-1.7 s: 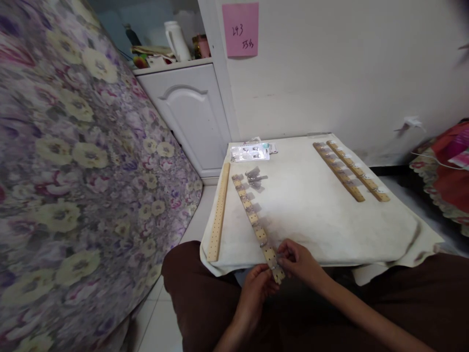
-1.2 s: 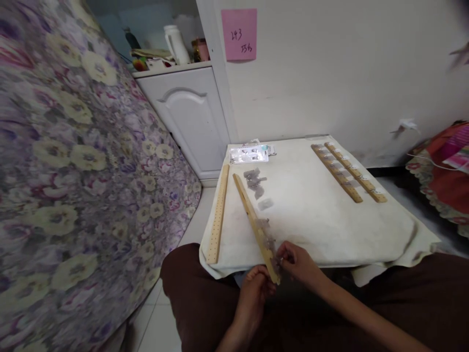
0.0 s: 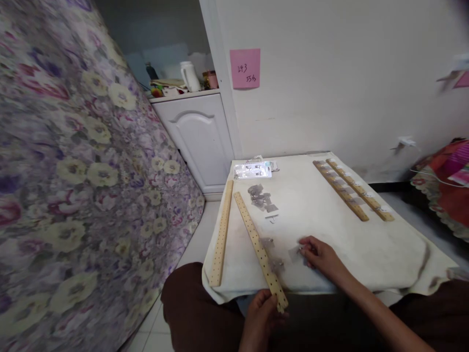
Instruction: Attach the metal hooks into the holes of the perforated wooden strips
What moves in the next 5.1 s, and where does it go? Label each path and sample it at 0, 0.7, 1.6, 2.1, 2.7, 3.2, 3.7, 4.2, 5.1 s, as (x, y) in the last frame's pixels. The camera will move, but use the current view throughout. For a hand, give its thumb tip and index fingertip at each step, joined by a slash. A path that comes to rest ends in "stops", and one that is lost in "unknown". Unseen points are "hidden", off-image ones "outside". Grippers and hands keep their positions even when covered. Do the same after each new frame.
metal hook with clear pad: (268, 243) (268, 243) (268, 241) (266, 225) (246, 206) (236, 199) stops
left hand: (277, 294)/(277, 297) (276, 294)/(279, 297) (270, 288)/(272, 297) (250, 223)/(253, 225) (241, 205)/(239, 206) (231, 202)/(230, 197) (232, 202)/(232, 198) (226, 202)/(229, 199) (231, 206)/(234, 200)
right hand: (302, 251)/(300, 246) (285, 269)/(278, 265) (280, 239)/(273, 234) (269, 229)/(267, 231) (249, 206)/(248, 203) (242, 198)/(238, 195) stops

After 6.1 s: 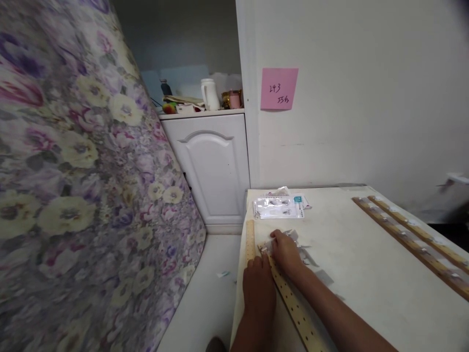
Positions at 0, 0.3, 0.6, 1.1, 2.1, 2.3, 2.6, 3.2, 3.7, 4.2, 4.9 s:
metal hook with clear pad: hidden hidden hidden hidden (307, 251) (310, 243) (292, 255) (279, 267) (275, 263) stops
left hand: (265, 269)/(267, 256) (266, 269)/(267, 257) (266, 267)/(269, 258) (266, 268)/(269, 259) (270, 275)/(276, 277) (273, 272)/(280, 270) (288, 273)/(282, 261) (273, 279)/(271, 263) (265, 288)/(271, 276) (268, 289)/(272, 271) (267, 287)/(272, 270)
right hand: (276, 242)/(271, 238) (276, 249)/(271, 243) (272, 256)/(266, 252) (271, 256)/(269, 258) (311, 247)/(305, 246) (315, 243)/(309, 244) (306, 257)/(295, 252) (286, 267)/(285, 263) (283, 263)/(282, 260) stops

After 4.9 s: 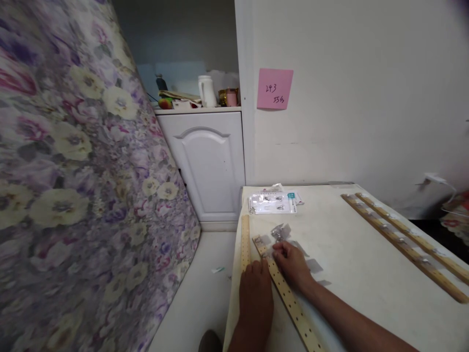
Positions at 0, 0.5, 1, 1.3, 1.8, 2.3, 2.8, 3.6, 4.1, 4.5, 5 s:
metal hook with clear pad: (314, 266) (314, 266) (314, 266) (314, 266) (314, 266) (314, 266) (314, 266) (314, 268) (318, 274) (305, 279) (295, 277)
left hand: (261, 276)/(266, 260) (262, 276)/(266, 261) (262, 275)/(266, 262) (262, 275)/(267, 262) (263, 276)/(267, 261) (262, 275)/(267, 263) (262, 275)/(267, 262) (260, 280)/(268, 269) (261, 284)/(270, 277) (283, 280)/(288, 287) (285, 288)/(280, 292)
right hand: (278, 252)/(273, 250) (279, 253)/(273, 249) (277, 255)/(267, 250) (277, 256)/(269, 251) (276, 256)/(268, 253) (274, 263)/(265, 259) (281, 262)/(269, 253) (316, 264)/(312, 259) (325, 273)/(326, 271) (313, 278)/(313, 284) (305, 285)/(301, 287)

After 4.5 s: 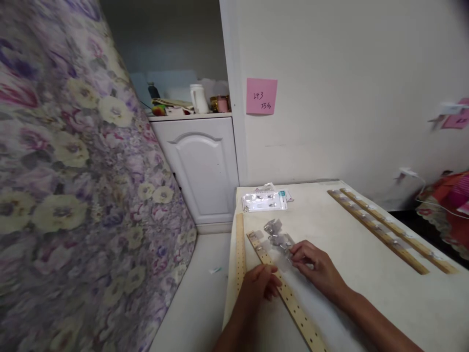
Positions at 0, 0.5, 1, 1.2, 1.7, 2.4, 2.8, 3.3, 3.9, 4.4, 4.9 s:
metal hook with clear pad: (288, 259) (280, 259) (279, 266) (281, 267) (276, 278) (272, 261) stops
left hand: (272, 265)/(278, 272) (275, 272)/(271, 277) (276, 274)/(272, 278) (278, 277)/(274, 280) (272, 277)/(269, 281) (256, 275)/(262, 276) (260, 286)/(268, 276) (261, 290)/(270, 273) stops
right hand: (298, 262)/(298, 266) (292, 268)/(288, 270) (277, 265)/(282, 275) (277, 266)/(283, 275) (280, 282)/(282, 283) (277, 256)/(277, 262) (279, 256)/(274, 258) (280, 257)/(274, 259) (280, 257)/(275, 260) (280, 257)/(275, 255) (286, 268)/(273, 260)

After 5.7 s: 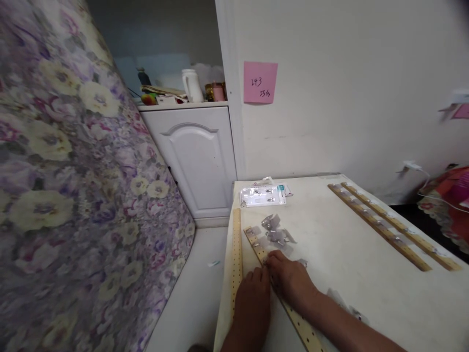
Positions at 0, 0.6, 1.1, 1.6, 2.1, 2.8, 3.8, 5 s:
metal hook with clear pad: (301, 263) (299, 263) (299, 268) (299, 268) (293, 280) (284, 286) (288, 284) (283, 284)
left hand: (261, 286)/(268, 272) (261, 290)/(268, 274) (269, 287)/(277, 290) (277, 289)/(287, 284) (286, 291)/(290, 281) (283, 285)/(286, 293) (290, 291)/(284, 292) (282, 298)/(285, 313)
right hand: (274, 270)/(269, 271) (312, 262)/(299, 255) (311, 269)/(302, 260) (308, 274)/(305, 264) (296, 284)/(296, 273) (289, 269)/(286, 266) (294, 279)/(293, 273) (286, 273)/(292, 282)

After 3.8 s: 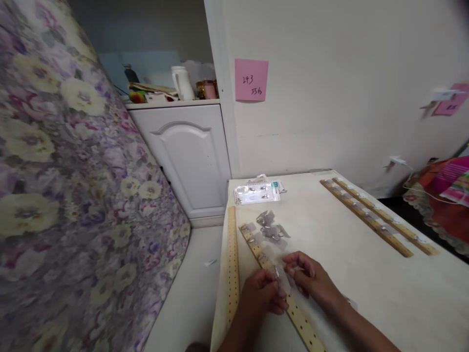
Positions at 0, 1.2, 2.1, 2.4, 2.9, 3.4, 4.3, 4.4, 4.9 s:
left hand: (283, 283)/(277, 284) (276, 290)/(279, 304) (260, 294)/(271, 277) (261, 293)/(272, 276) (261, 293)/(272, 277) (259, 291)/(270, 276) (264, 291)/(274, 277) stops
right hand: (287, 271)/(286, 266) (280, 266)/(285, 274) (281, 266)/(286, 273) (281, 266)/(285, 273) (281, 267)/(286, 273) (280, 266)/(285, 273) (281, 266)/(281, 270) (279, 268)/(281, 271) (278, 271)/(279, 267)

